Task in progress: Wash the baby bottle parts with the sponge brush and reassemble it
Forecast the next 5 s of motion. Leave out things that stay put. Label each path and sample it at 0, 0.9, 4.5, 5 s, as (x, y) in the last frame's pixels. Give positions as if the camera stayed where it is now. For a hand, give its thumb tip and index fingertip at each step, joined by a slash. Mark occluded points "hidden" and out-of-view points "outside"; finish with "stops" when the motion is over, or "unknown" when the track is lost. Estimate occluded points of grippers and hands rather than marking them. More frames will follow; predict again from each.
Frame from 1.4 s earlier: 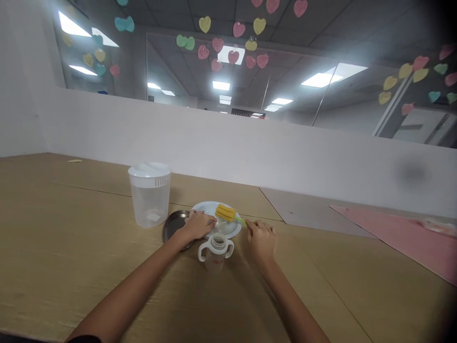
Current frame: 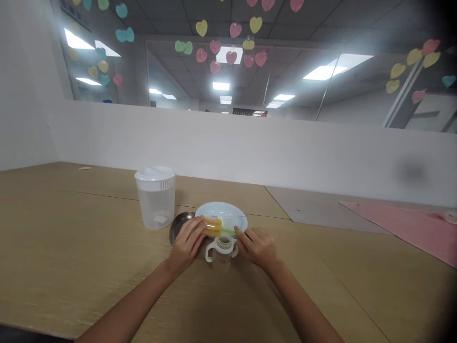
clear bottle cap: (210, 227) (210, 228) (184, 216) (184, 216)
left hand: (200, 235)/(206, 221) (201, 236)/(210, 228) (228, 226)/(231, 220) (230, 224)/(233, 214)

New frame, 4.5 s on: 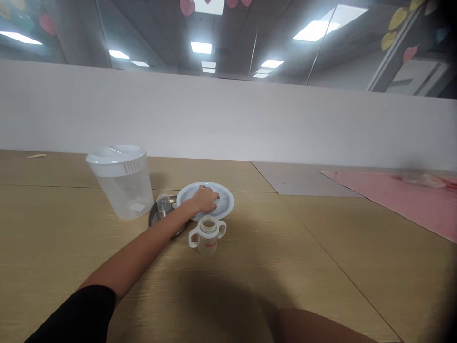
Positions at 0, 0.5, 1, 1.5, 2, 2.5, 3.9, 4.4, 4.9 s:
yellow sponge brush with green handle: hidden hidden (433, 149) (209, 202) (213, 194) (203, 202) (219, 191) (205, 204) (204, 211)
clear silicone nipple: hidden (218, 197) (190, 203) (180, 205) (178, 207) (177, 207) hidden hidden hidden
white screw collar ring: hidden hidden (203, 205) (203, 205) (203, 205) hidden (205, 203) (177, 199) (183, 203)
left hand: (215, 204)/(218, 198) (217, 203)/(220, 192) (192, 201)/(195, 185) (181, 210)/(181, 200) (179, 211)/(175, 201) (179, 210)/(173, 200) (208, 199)/(202, 201) (181, 205)/(181, 198) (182, 211)/(184, 202)

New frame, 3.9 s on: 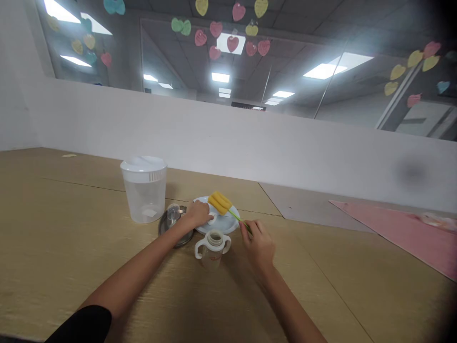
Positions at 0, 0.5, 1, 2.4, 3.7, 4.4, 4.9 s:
yellow sponge brush with green handle: (226, 208) (212, 218) (211, 226) (219, 211) (224, 210) (229, 201) (229, 198)
clear baby bottle with white handles: (213, 249) (213, 249) (213, 249) (213, 249) (213, 249) (218, 252) (199, 238)
white screw collar ring: (211, 218) (188, 210) (194, 215) (195, 216) (178, 226) (173, 227) (173, 227)
left hand: (214, 214)/(208, 216) (190, 217)/(190, 210) (191, 222)/(193, 214) (193, 224)/(193, 209) (190, 222)/(187, 216) (222, 267)/(223, 244) (208, 247)/(202, 223)
right hand: (243, 223)/(243, 224) (233, 230)/(233, 230) (230, 233)/(230, 233) (238, 227)/(238, 225) (241, 224)/(241, 223) (245, 225)/(241, 217) (246, 226)/(242, 216)

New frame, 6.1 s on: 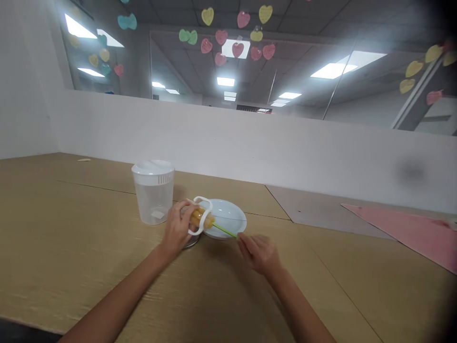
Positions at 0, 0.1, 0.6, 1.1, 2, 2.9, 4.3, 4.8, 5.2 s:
yellow sponge brush with green handle: (211, 224) (221, 223) (254, 199) (250, 216) hidden (249, 239) stops
clear baby bottle with white handles: (194, 216) (192, 213) (185, 210) (219, 259) stops
clear silicone nipple: (190, 220) (190, 220) (190, 220) (190, 220) hidden (186, 220) (209, 226) (209, 229) (211, 233)
thin wire straw brush: (228, 219) (228, 219) (228, 219) (228, 219) (228, 219) (231, 227) (217, 252) (215, 252) (215, 249)
left hand: (193, 219)/(199, 206) (192, 215)/(196, 203) (188, 212)/(191, 201) (224, 275)/(224, 247) (195, 221)/(196, 225) (189, 220)/(191, 221) (208, 225)/(214, 223) stops
right hand: (241, 239)/(238, 236) (247, 236)/(248, 239) (270, 220)/(267, 224) (261, 233)/(257, 237) (248, 226)/(246, 219) (249, 228)/(246, 225) (226, 303)/(221, 308) (222, 296)/(217, 302) (227, 285)/(216, 284)

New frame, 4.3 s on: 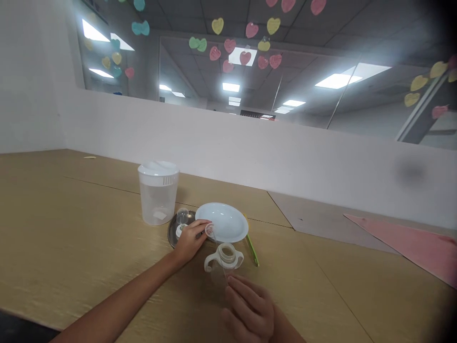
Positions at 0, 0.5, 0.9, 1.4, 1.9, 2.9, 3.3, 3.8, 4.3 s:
clear silicone nipple: (211, 231) (210, 233) (212, 237) (216, 240) (216, 242) (219, 245) (222, 247) (219, 243) (218, 241)
thin wire straw brush: (219, 257) (217, 257) (217, 254) (219, 249) (213, 230) (215, 232) (220, 237) (220, 251) (222, 254)
left hand: (210, 229)/(215, 227) (209, 231)/(214, 229) (212, 231)/(217, 230) (216, 236)/(220, 236) (215, 238)/(220, 238) (216, 243)/(222, 243) (218, 244)/(225, 243) (216, 239)/(223, 238) (214, 236)/(221, 236)
right hand: (226, 310)/(220, 315) (222, 302)/(217, 308) (227, 292)/(217, 290) (229, 278)/(220, 275) (216, 267)/(209, 269) (221, 264)/(212, 262) (225, 271)/(215, 268) (226, 281)/(214, 280) (229, 290)/(215, 288)

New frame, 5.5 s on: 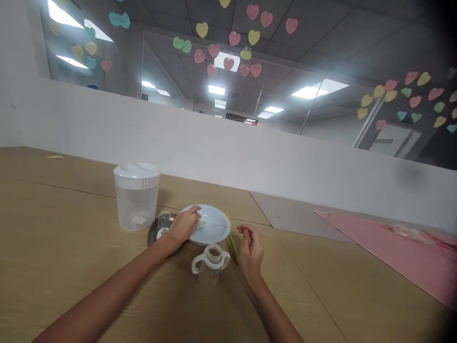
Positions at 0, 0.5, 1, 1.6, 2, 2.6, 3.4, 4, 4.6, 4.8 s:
clear silicone nipple: (199, 215) (211, 211) (213, 236) (215, 251) (215, 251) (215, 251) (214, 247) (213, 244) (212, 242) (212, 240)
white screw collar ring: (163, 233) (163, 233) (163, 233) (163, 233) (164, 231) (191, 229) (213, 254) (212, 250) stops
thin wire straw brush: (223, 226) (224, 230) (230, 232) (218, 227) (213, 228) stops
left hand: (196, 219)/(202, 220) (208, 214)/(209, 217) (212, 240)/(215, 244) (205, 251)/(207, 233) (171, 225)/(168, 224) (182, 233)/(186, 231) (192, 278)/(209, 273) (213, 274)/(206, 229) (208, 274)/(205, 229) (209, 273)/(207, 232)
right hand: (248, 230)/(243, 226) (240, 233)/(234, 230) (238, 234)/(232, 231) (231, 234)/(230, 229) (230, 234)/(229, 229) (237, 245)/(234, 234) (219, 262)/(212, 258) (214, 251)/(219, 239) (213, 248)/(212, 237) (215, 248)/(214, 236)

